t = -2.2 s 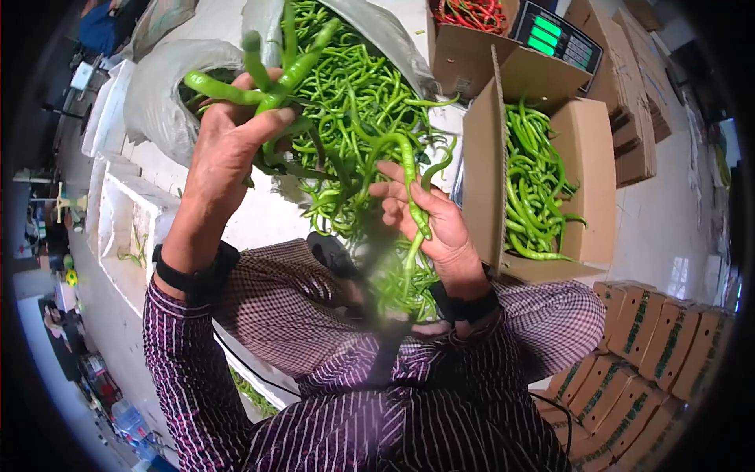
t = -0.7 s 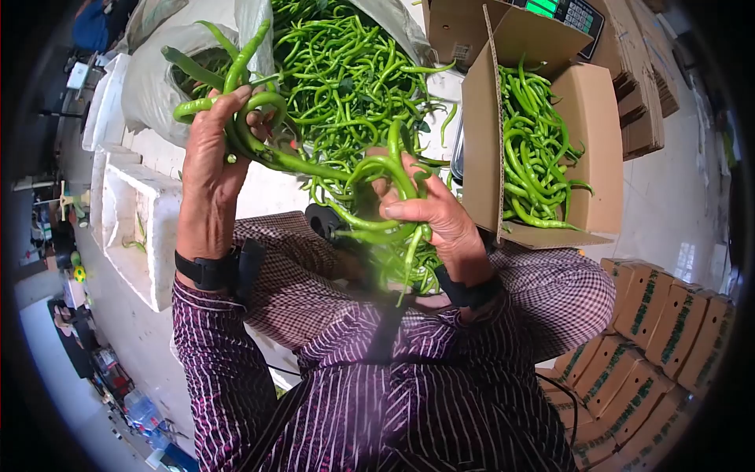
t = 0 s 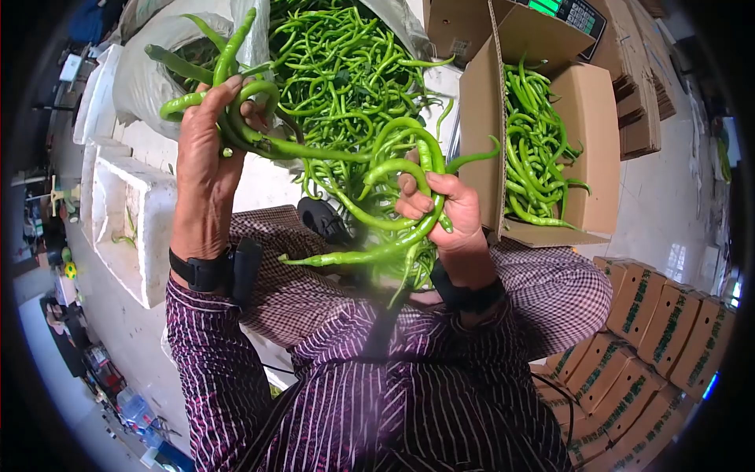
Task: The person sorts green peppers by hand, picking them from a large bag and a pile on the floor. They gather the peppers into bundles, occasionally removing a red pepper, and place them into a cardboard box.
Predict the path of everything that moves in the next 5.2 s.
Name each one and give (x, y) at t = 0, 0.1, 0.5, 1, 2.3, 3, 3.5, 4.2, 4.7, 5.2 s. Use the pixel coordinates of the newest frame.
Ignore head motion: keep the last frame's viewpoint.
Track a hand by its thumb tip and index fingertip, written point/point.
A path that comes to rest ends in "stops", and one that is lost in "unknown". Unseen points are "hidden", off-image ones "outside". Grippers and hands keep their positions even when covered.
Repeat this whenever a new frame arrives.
bunch of long green peppers: (230, 104) (225, 103) (234, 108) (215, 104) (265, 83) (267, 92) (280, 88) (306, 104) (293, 100) (329, 152)
bunch of curved green peppers: (413, 195) (412, 199) (402, 251) (434, 207) hidden hidden hidden hidden hidden hidden
red chili pepper: (289, 122) (286, 118) (294, 126) (278, 115) (339, 124) (390, 181) (414, 182) (507, 140) hidden hidden
left hand: (229, 83)/(234, 74) (222, 81)/(226, 73) (226, 85)/(239, 77) (211, 84)/(214, 76) (251, 77)/(271, 60) (265, 75)/(295, 52) (309, 79)/(310, 63) (322, 94)/(328, 80) (298, 81)/(333, 84) (314, 149)/(396, 134)
right hand: (437, 176)/(412, 157) (427, 185)/(404, 168) (419, 261)/(415, 250) (448, 197)/(417, 169) (580, 128)/(561, 112) (376, 178)/(375, 196) (392, 156)/(397, 175) (515, 84)/(496, 109) (484, 35)/(465, 33) (474, 225)/(481, 143)

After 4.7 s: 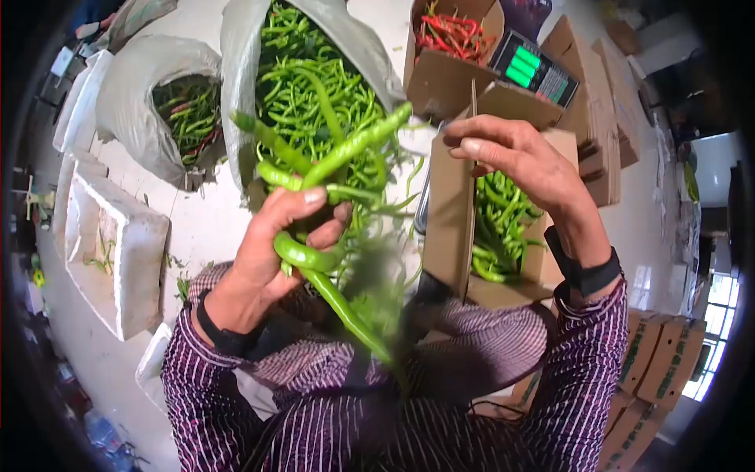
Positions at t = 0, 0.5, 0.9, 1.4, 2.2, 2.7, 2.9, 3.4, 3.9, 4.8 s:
bunch of long green peppers: (307, 203) (343, 259) (358, 266) (348, 243) (356, 261) (358, 271) (355, 259) (374, 253) (322, 238) (362, 212)
handful of curly green peppers: hidden hidden hidden (433, 256) (408, 228) (530, 217) (567, 227) (561, 198) (524, 207) hidden
left hand: (314, 191)/(338, 188) (342, 270)/(393, 245) (370, 283)/(392, 230) (352, 228)/(372, 210) (385, 283)/(386, 264) (360, 256)/(370, 243) (357, 239)/(363, 222) (375, 234)/(378, 222) (324, 189)/(357, 188) (356, 237)/(363, 200)
right hand: (467, 152)/(449, 136) (445, 306)/(454, 254) (400, 289)/(388, 248) (433, 267)/(426, 248) (391, 248)/(394, 203) (552, 218)/(540, 191) (589, 225)/(577, 197) (579, 186)/(568, 176) (547, 306)/(519, 280) (394, 288)/(388, 271)

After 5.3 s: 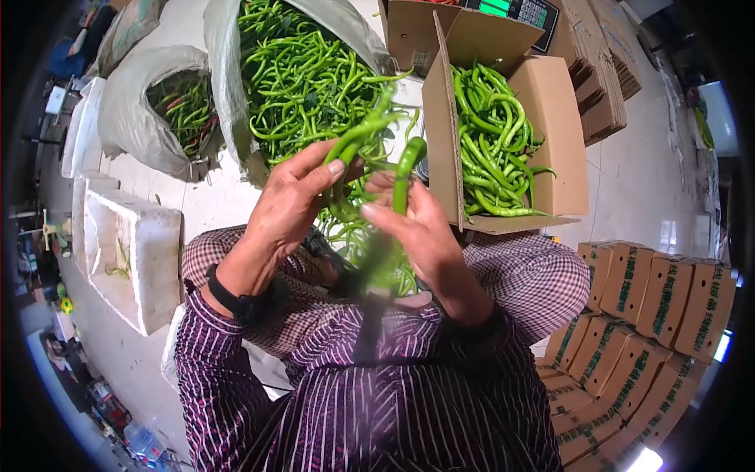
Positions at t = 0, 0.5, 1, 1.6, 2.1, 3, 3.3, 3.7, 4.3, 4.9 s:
bunch of long green peppers: (348, 147) (349, 157) (366, 159) (352, 167) (457, 37) (494, 181) (485, 186) (485, 186) hidden hidden
left hand: (341, 165)/(354, 148) (324, 156)/(342, 161) (332, 157)/(346, 159) (358, 171)/(359, 142) (486, 78)/(510, 22) (471, 186)/(483, 179) (473, 220)/(479, 214) (370, 116)/(375, 110) (292, 207)/(293, 195) (282, 193)/(292, 175)
right hand: (374, 205)/(374, 179) (376, 172)/(358, 162) (401, 175)/(382, 162) (409, 246)/(411, 193) (593, 260)/(576, 246) (480, 289)/(461, 283) (447, 286)/(430, 281) (452, 246)/(432, 243) (377, 218)/(375, 220) (386, 215)/(386, 214)

